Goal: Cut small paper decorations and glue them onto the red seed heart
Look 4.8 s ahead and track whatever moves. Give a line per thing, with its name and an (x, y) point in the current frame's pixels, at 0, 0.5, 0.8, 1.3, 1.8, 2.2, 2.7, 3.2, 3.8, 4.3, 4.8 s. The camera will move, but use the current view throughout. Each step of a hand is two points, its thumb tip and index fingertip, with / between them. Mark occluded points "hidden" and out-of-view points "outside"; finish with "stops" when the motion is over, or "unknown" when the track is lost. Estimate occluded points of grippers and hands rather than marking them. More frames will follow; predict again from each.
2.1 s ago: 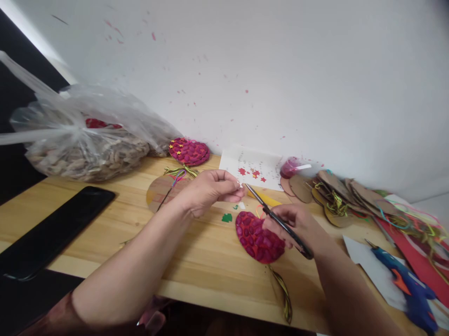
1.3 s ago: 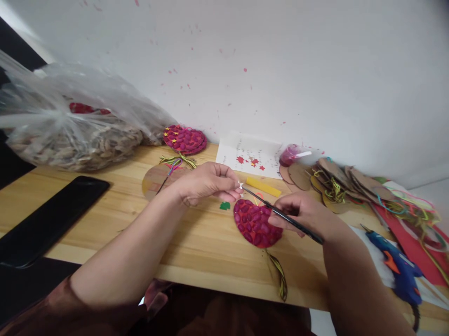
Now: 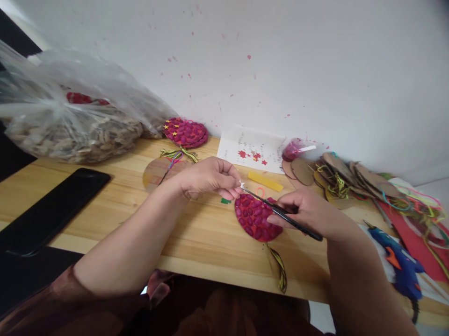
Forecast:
black scissors: (282, 214) (282, 214) (281, 213) (281, 212) (281, 213) (280, 213) (279, 213) (278, 214) (282, 190) (268, 188) (271, 187)
small white paper star: (242, 186) (242, 187) (242, 186) (241, 185) (241, 186) (241, 186) (240, 187) (240, 186) (244, 185) (252, 198) (253, 197)
left hand: (244, 187)/(240, 185) (243, 189)/(240, 187) (242, 189)/(240, 187) (242, 188)/(240, 186) (241, 188)/(240, 187) (241, 189)/(240, 187) (240, 189)/(240, 188) (241, 189)/(240, 187) (244, 187)/(241, 187) (251, 202)/(251, 199) (252, 200)/(252, 199)
right hand: (270, 223)/(291, 224) (269, 223)/(287, 224) (269, 222)/(286, 225) (268, 223)/(284, 225) (269, 224)/(286, 225) (269, 222)/(287, 224) (268, 222)/(288, 224) (267, 222)/(289, 224) (265, 201)/(274, 205) (253, 202)/(257, 202) (254, 200)/(258, 199)

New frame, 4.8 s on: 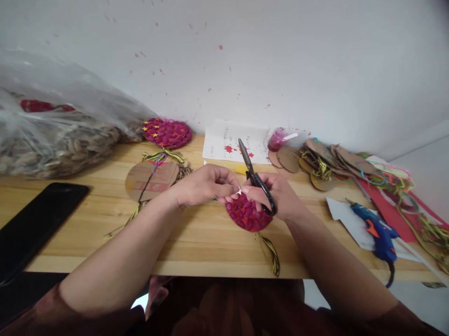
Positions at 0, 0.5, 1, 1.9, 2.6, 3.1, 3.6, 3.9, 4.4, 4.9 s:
black scissors: (255, 178) (260, 173) (258, 175) (258, 190) (253, 189) (253, 189) (253, 189) (254, 190) (251, 188) (257, 189)
small white paper star: (239, 190) (242, 180) (242, 180) (224, 157) stops
left hand: (238, 193)/(238, 193) (239, 174)/(239, 177) (242, 182)/(240, 184) (225, 154)/(219, 158) stops
right hand: (240, 193)/(245, 192) (244, 185)/(247, 185) (241, 185)/(245, 187) (243, 195)/(255, 203) (237, 194)/(255, 201) (235, 194)/(253, 203) (235, 194)/(251, 203) (237, 194)/(251, 203) (236, 195)/(248, 202) (240, 196)/(255, 203)

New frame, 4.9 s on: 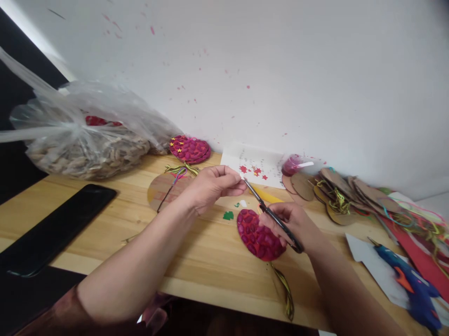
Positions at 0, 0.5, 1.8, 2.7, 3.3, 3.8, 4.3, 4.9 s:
right hand: (256, 219)/(269, 229) (253, 214)/(267, 227) (252, 213)/(263, 226) (252, 214)/(261, 226) (251, 213)/(256, 224) (252, 213)/(258, 225) stops

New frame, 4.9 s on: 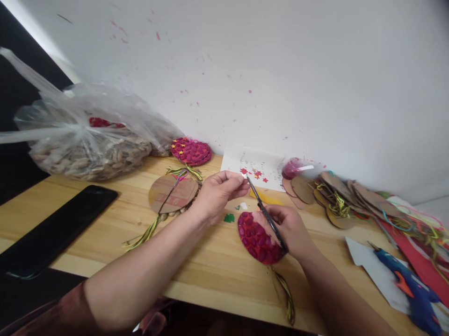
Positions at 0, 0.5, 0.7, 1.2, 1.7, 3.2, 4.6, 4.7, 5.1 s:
black scissors: (267, 215) (281, 200) (287, 200) (293, 205) (293, 204) (286, 203) (303, 204) (307, 209) (324, 228)
small white paper star: (246, 176) (256, 189) (259, 193) (270, 208) (272, 208) (264, 206) (245, 188) (245, 188) (246, 191)
left hand: (247, 176)/(243, 182) (259, 190)/(252, 193) (261, 195)/(255, 197) (263, 215)/(271, 215) (262, 215)/(272, 211) (266, 207)/(259, 207) (250, 186)/(241, 187) stops
right hand: (254, 216)/(262, 226) (268, 204)/(280, 212) (270, 204)/(274, 207) (275, 205)/(271, 215) (272, 208)/(278, 220) (267, 212)/(269, 212) (292, 205)/(303, 215) (298, 212)/(311, 222) (326, 233)/(335, 242)

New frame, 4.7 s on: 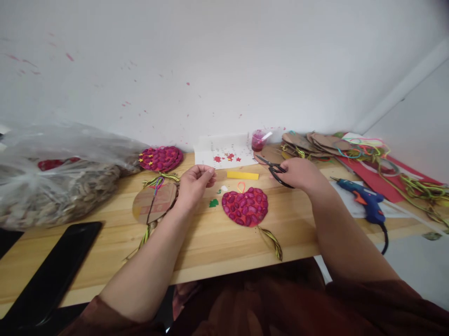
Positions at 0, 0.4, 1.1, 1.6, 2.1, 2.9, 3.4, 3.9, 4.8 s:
black scissors: (274, 170) (292, 180) (298, 182) stops
yellow paper strip: (243, 175) (243, 175) (239, 175) (240, 173) (233, 170) (227, 159) (244, 168) (246, 167) (249, 168)
red seed heart: (245, 206) (245, 206) (245, 206) (245, 206) (245, 206) (249, 186) (262, 170) stops
left hand: (216, 169)/(212, 173) (218, 170)/(213, 174) (229, 191)/(228, 193) (221, 176)/(218, 178) (217, 169)/(212, 172) (217, 169)/(213, 172) (232, 180)/(228, 182) stops
right hand: (270, 175)/(282, 179) (296, 183)/(304, 188) (247, 176)/(248, 169) (251, 175)/(250, 173) (252, 168)/(245, 170) (248, 203)/(237, 170) (237, 175)/(237, 181) (240, 172)/(241, 180) (236, 177)/(234, 179)

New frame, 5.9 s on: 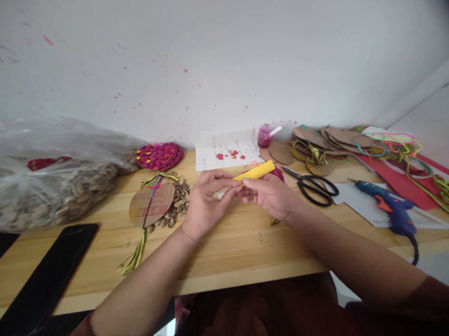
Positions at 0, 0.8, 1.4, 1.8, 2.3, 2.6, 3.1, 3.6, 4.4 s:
left hand: (239, 189)/(242, 184) (240, 184)/(237, 182) (234, 180)/(236, 190) (237, 184)/(236, 184) (239, 185)/(235, 190) (239, 186)/(234, 190) (239, 186)/(233, 191) (231, 176)/(235, 188) (241, 188)/(237, 190)
right hand: (242, 181)/(239, 182) (237, 186)/(237, 185) (240, 181)/(242, 178) (240, 181)/(242, 177) (242, 182)/(242, 179) (241, 180)/(241, 179) (240, 182)/(241, 179) (241, 181)/(245, 174) (238, 182)/(243, 175)

